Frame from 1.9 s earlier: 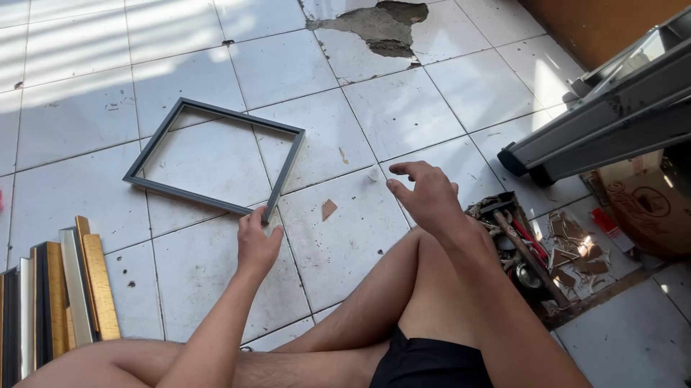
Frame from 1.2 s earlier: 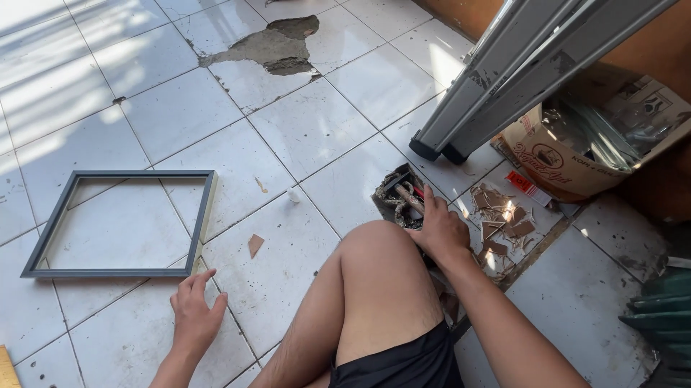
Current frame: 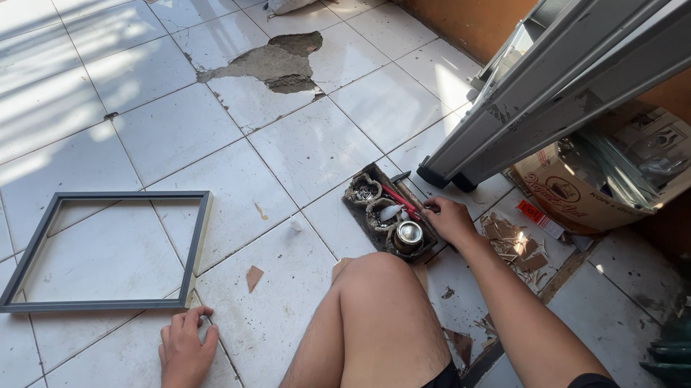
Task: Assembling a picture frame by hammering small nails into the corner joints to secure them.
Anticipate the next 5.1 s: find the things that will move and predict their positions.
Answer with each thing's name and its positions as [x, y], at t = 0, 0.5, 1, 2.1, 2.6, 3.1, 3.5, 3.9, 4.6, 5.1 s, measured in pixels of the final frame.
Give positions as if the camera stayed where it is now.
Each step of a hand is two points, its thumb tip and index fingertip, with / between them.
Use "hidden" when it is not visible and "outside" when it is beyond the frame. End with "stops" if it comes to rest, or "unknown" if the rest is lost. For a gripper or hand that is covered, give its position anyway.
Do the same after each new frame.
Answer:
small wooden-handled hammer: [422, 202] [385, 197] stops
small white glue bottle: [390, 212] [390, 212] [381, 215] [445, 215] [443, 218] [447, 222] stops
right hand: [427, 214]/[428, 206] [405, 208]/[404, 208] [401, 209]/[403, 211] [457, 213]/[456, 209] [451, 213]/[452, 209] [453, 209]/[450, 203] [419, 197]/[417, 190] [386, 224]/[389, 214] [385, 224]/[382, 217] [384, 227]/[383, 219]

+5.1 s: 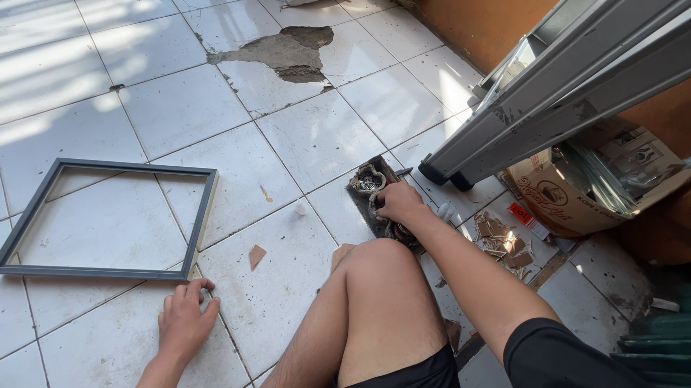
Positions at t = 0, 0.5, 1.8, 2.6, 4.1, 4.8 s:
right hand: [385, 214]/[384, 207] [386, 213]/[382, 204] [340, 202]/[338, 199] [387, 212]/[395, 203] [332, 196]/[326, 199] [305, 191]/[308, 188]

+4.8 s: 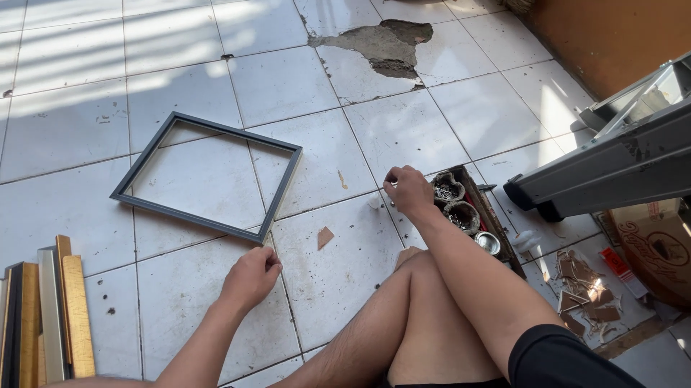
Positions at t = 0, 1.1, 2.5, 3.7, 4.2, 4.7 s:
small wooden-handled hammer: [500, 230] [500, 230] [500, 230] [500, 230] [491, 233] [496, 198]
left hand: [275, 268]/[276, 269] [246, 269]/[238, 228] [259, 267]/[243, 228] [251, 269]/[237, 231] [240, 272]/[225, 235] [240, 267]/[224, 231]
right hand: [387, 186]/[389, 184] [261, 221]/[256, 217] [262, 226]/[259, 222] [485, 159]/[475, 164] [490, 216]/[495, 215] [490, 198]/[503, 207]

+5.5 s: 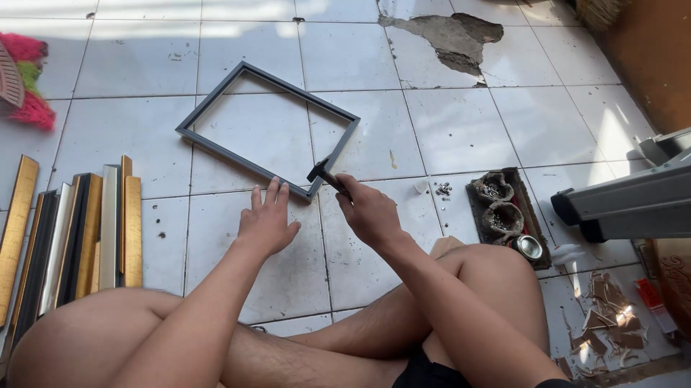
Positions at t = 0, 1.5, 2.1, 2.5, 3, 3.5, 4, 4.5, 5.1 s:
small wooden-handled hammer: [341, 188] [332, 192] [333, 202] [333, 204] [332, 204] [333, 190] [335, 184] [358, 204] [367, 238]
left hand: [296, 224]/[283, 189] [291, 221]/[298, 192] stops
right hand: [343, 196]/[337, 179] [337, 196]/[318, 170] [333, 204]/[317, 179] [332, 208]/[316, 183] [332, 206]/[313, 182] [331, 196]/[318, 167] [333, 194]/[323, 162] [353, 205]/[358, 206] [468, 183]/[469, 180]

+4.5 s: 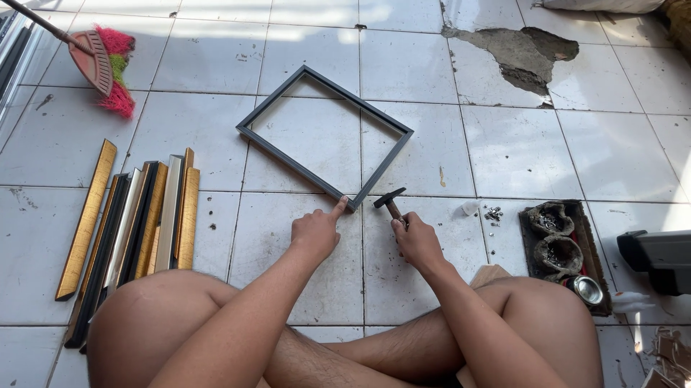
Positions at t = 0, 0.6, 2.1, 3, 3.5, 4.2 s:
small wooden-handled hammer: [402, 223] [407, 261] stops
left hand: [336, 233]/[341, 202] [338, 234]/[342, 206] [337, 228]/[341, 202] [339, 225]/[341, 208] [336, 225]/[341, 207] [324, 218]/[340, 205]
right hand: [395, 223]/[400, 223] [524, 214]/[525, 211] [377, 188]/[376, 188] [357, 205]/[353, 199] [359, 209]/[353, 202] [346, 226]/[347, 220]

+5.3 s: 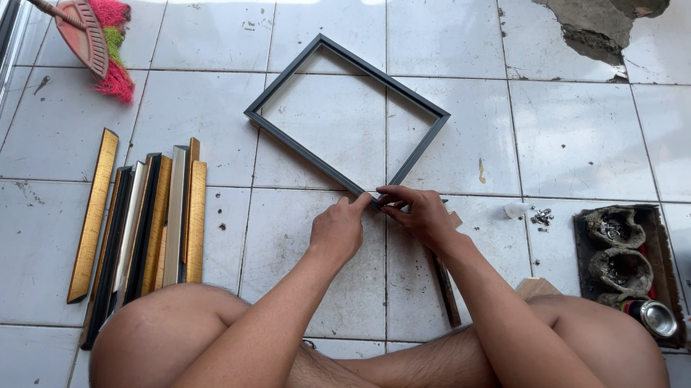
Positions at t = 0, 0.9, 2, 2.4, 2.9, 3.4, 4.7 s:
small wooden-handled hammer: [442, 276] [442, 276] [450, 246] [428, 256] [412, 246] [409, 240] [400, 248]
left hand: [350, 220]/[365, 203] [350, 219]/[367, 203] [344, 234]/[363, 205] [342, 234]/[363, 202] stops
right hand: [386, 209]/[377, 187] [385, 207]/[377, 185] [440, 239]/[446, 221] [425, 253]/[426, 215] [412, 245]/[402, 211] [408, 241]/[401, 203] [400, 246]/[387, 210]

